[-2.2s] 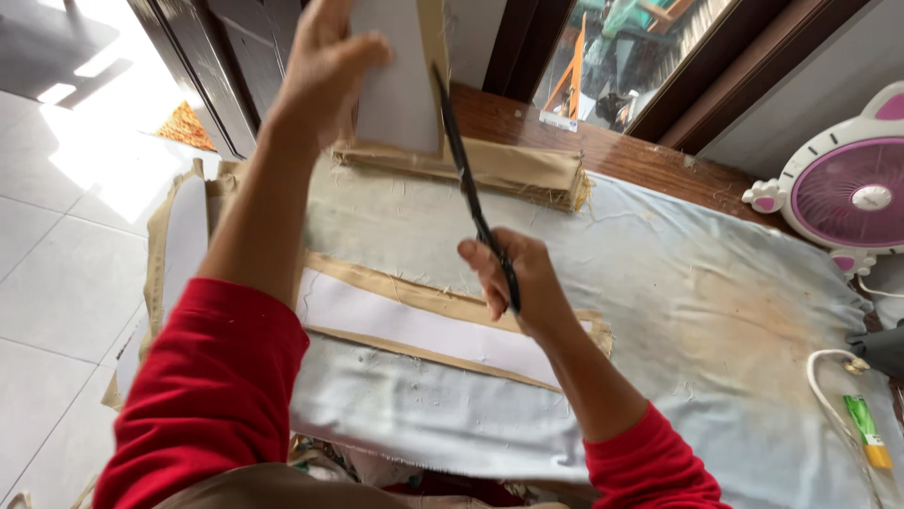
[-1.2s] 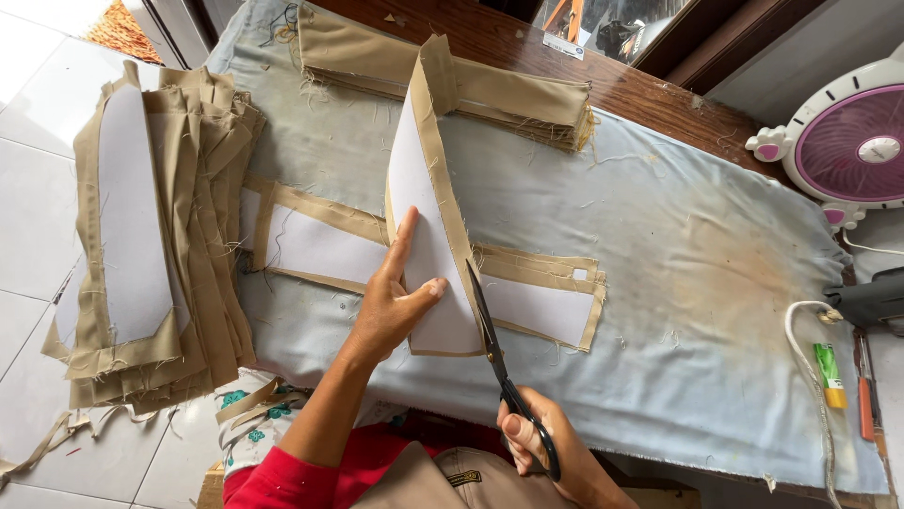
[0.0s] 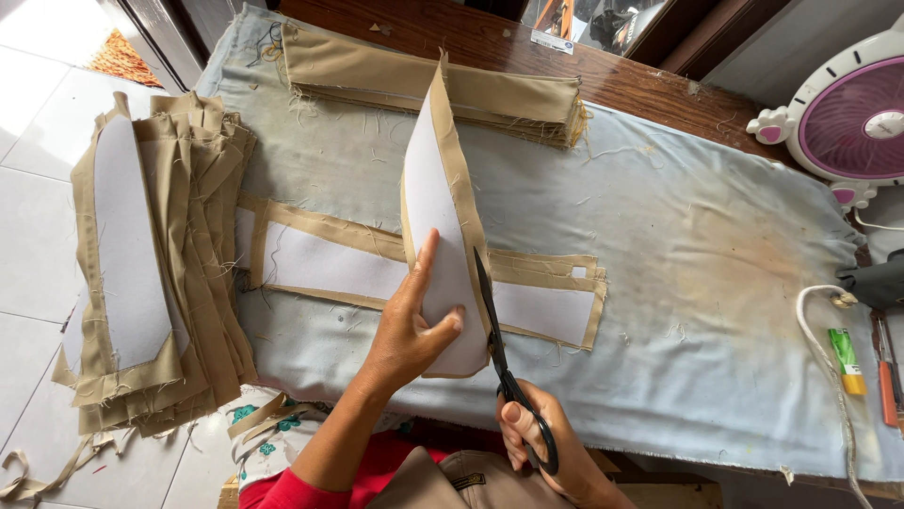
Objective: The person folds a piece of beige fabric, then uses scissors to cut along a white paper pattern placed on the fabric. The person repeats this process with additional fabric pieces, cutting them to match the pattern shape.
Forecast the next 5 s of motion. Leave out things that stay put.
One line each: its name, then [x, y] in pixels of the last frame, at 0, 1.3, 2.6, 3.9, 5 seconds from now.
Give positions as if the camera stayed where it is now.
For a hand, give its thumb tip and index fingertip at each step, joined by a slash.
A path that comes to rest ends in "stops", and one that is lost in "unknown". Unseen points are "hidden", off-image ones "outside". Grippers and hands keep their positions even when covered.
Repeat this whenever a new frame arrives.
black tailor scissors: [496, 344] [491, 353] [473, 284] [447, 271] [451, 279]
beige fabric piece with white pattern: [441, 233] [441, 268] [412, 222] [392, 205] [398, 211]
left hand: [453, 312]/[433, 232] [439, 307]/[420, 212] [395, 199]/[394, 129] [403, 226]/[362, 139] [401, 240]/[382, 148]
right hand: [501, 402]/[511, 424] [487, 415]/[506, 432] [470, 351]/[488, 363] [449, 331]/[466, 350] [447, 338]/[463, 358]

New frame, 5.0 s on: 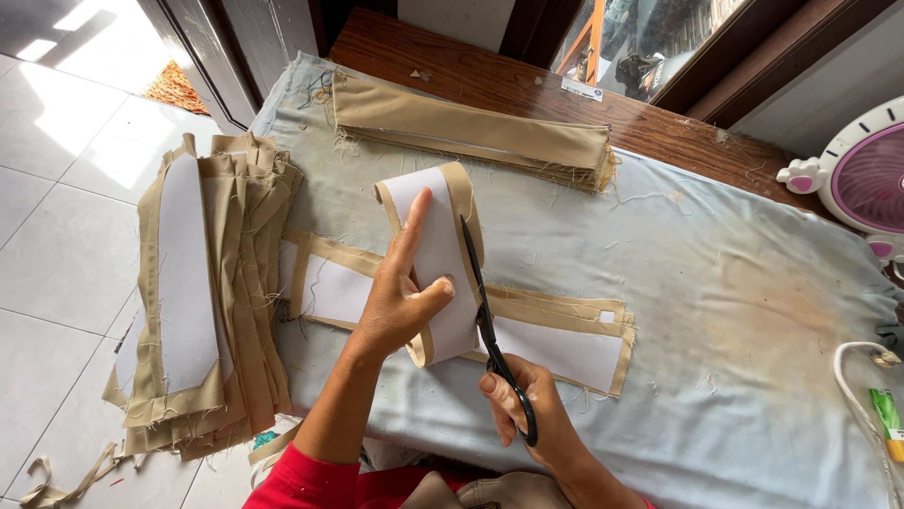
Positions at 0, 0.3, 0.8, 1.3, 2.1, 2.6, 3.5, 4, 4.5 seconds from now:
black tailor scissors: [484, 320] [480, 328] [489, 345] [490, 336] [486, 333] [493, 329] [493, 334] [488, 316] [490, 317]
beige fabric piece with white pattern: [439, 254] [437, 274] [438, 258] [444, 271] [445, 297] [452, 284] [456, 304] [455, 305] [458, 313]
left hand: [441, 282]/[427, 195] [433, 257]/[429, 201] [441, 282]/[422, 198] [442, 285]/[438, 213] [433, 276]/[433, 219] [444, 292]/[426, 218] [445, 304]/[435, 262] [437, 283]/[431, 217] [443, 288]/[439, 225]
right hand: [479, 379]/[494, 400] [475, 389]/[490, 405] [476, 383]/[494, 405] [484, 387]/[486, 402] [479, 395]/[486, 407] [479, 390]/[486, 409] [482, 393]/[484, 408] [485, 371]/[472, 380] [481, 367]/[474, 382]

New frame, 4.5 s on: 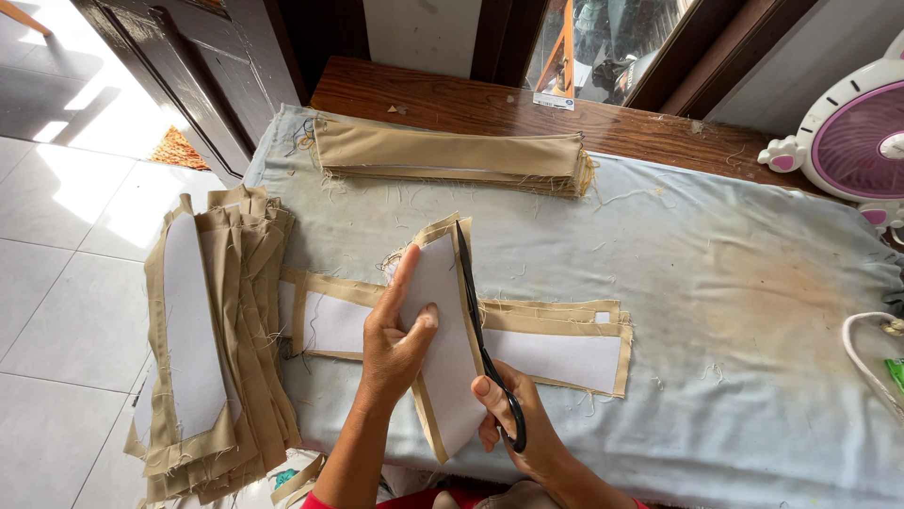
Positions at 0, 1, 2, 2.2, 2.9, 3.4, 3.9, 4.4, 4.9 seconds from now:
black tailor scissors: [479, 332] [493, 334] [516, 265] [495, 311] [477, 353] [480, 360] [483, 365] [488, 360] [490, 356]
beige fabric piece with white pattern: [445, 332] [447, 345] [393, 323] [333, 285] [345, 299] [345, 301] [342, 302] [357, 312] [368, 325]
left hand: [428, 310]/[417, 250] [431, 325]/[429, 264] [450, 318]/[466, 346] [367, 259]/[381, 254] [408, 282]/[412, 268] [405, 287]/[410, 269] [404, 291]/[401, 267] [421, 304]/[424, 287] [434, 319]/[438, 304]
right hand: [474, 382]/[472, 398] [480, 378]/[494, 408] [486, 321]/[494, 340] [482, 372]/[491, 377] [489, 426]/[490, 427] [489, 427]/[493, 435] [486, 430]/[500, 441] stops

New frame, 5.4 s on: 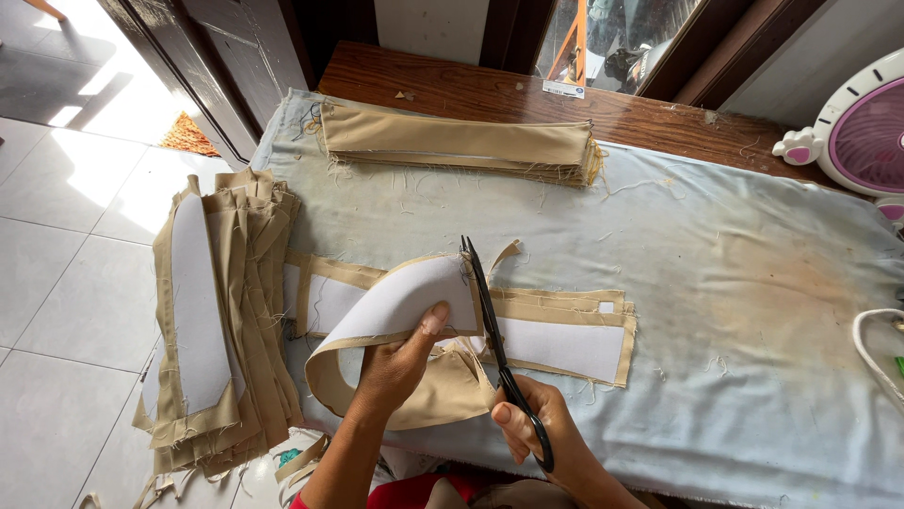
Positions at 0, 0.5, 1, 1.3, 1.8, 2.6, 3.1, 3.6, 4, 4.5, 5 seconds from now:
black tailor scissors: [494, 342] [543, 243] [564, 285] [543, 259] [570, 246] [570, 246] [570, 246] [570, 246] [570, 246] [579, 245] [588, 254]
beige fabric piece with white pattern: [379, 311] [407, 321] [386, 314] [371, 307] [384, 297] [344, 304] [333, 308] [370, 273] [387, 269] [330, 266] [320, 267]
long thin beige fabric offcut: [496, 264] [496, 264] [496, 264] [496, 264] [496, 264] [488, 351] [472, 382] stops
left hand: [441, 311]/[445, 293] [472, 338]/[477, 316] [453, 327]/[454, 318] [433, 312]/[433, 299] [450, 294]/[447, 281] [399, 298]/[395, 287] [390, 289]/[386, 284] [438, 157]/[401, 119] [421, 344]/[365, 302] [357, 318]/[335, 311] [346, 307]/[335, 320]
right hand: [492, 409]/[501, 421] [507, 313]/[512, 299] [550, 361]/[544, 337] [562, 304]/[571, 310] [539, 265]/[521, 268] [537, 383]/[535, 392] [464, 388]/[458, 369] [443, 356]/[444, 354] [459, 335]/[444, 339] [630, 291]/[637, 258] [611, 294]/[620, 292]

